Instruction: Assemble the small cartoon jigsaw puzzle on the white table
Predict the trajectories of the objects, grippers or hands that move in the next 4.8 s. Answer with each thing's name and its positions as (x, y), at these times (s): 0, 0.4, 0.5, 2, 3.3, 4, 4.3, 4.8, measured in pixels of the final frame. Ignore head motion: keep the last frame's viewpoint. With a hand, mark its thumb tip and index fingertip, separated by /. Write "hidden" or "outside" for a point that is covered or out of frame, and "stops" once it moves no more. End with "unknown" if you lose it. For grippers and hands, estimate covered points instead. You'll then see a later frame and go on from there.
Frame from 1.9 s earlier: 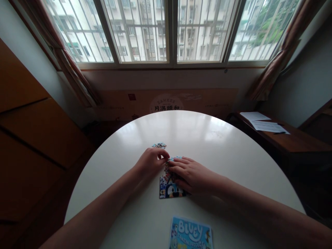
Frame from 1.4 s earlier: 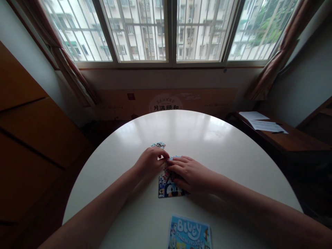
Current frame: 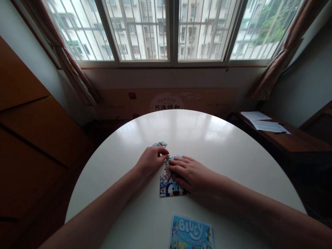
small jigsaw piece: (168, 156) (163, 149) (160, 148) hidden hidden hidden hidden hidden
small jigsaw piece: hidden hidden hidden (169, 157) (172, 154) (158, 146) hidden hidden
left hand: (166, 156)/(169, 156) (162, 150)/(164, 149) (160, 149)/(162, 149) (167, 154)/(168, 155) (169, 152)/(170, 154) (157, 145)/(157, 146) (156, 144)/(158, 144) (173, 159)/(174, 157)
right hand: (175, 182)/(167, 169) (175, 181)/(167, 168) (175, 181)/(167, 169) (178, 177)/(171, 169) (178, 177)/(170, 169) (177, 177)/(169, 167) (180, 168)/(176, 163) (178, 174)/(173, 163)

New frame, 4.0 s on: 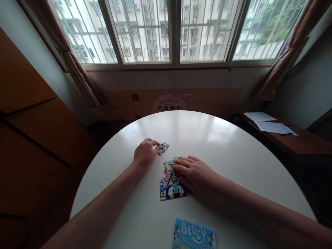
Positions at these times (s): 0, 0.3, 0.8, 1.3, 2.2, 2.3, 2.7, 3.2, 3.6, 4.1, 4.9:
small jigsaw piece: hidden hidden (176, 159) (176, 158) (173, 153) (167, 148) (157, 146) hidden hidden hidden hidden
small jigsaw piece: hidden hidden hidden hidden hidden hidden hidden hidden (177, 158) (177, 158) (153, 149)
left hand: (159, 146)/(159, 146) (158, 145)/(160, 145) (175, 160)/(176, 158) (175, 159)/(177, 156) (171, 152)/(173, 151) (164, 148)/(166, 147) (155, 145)/(157, 144) (159, 145)/(162, 143) (175, 159)/(176, 158) (174, 157)/(176, 159) (151, 148)/(151, 150)
right hand: (179, 179)/(171, 169) (182, 170)/(179, 164) (181, 176)/(176, 164) (181, 175)/(177, 166) (181, 175)/(177, 166) (181, 175)/(177, 165) (182, 175)/(176, 164) (178, 174)/(174, 169) (180, 181)/(174, 173) (180, 181)/(173, 172) (184, 179)/(179, 171)

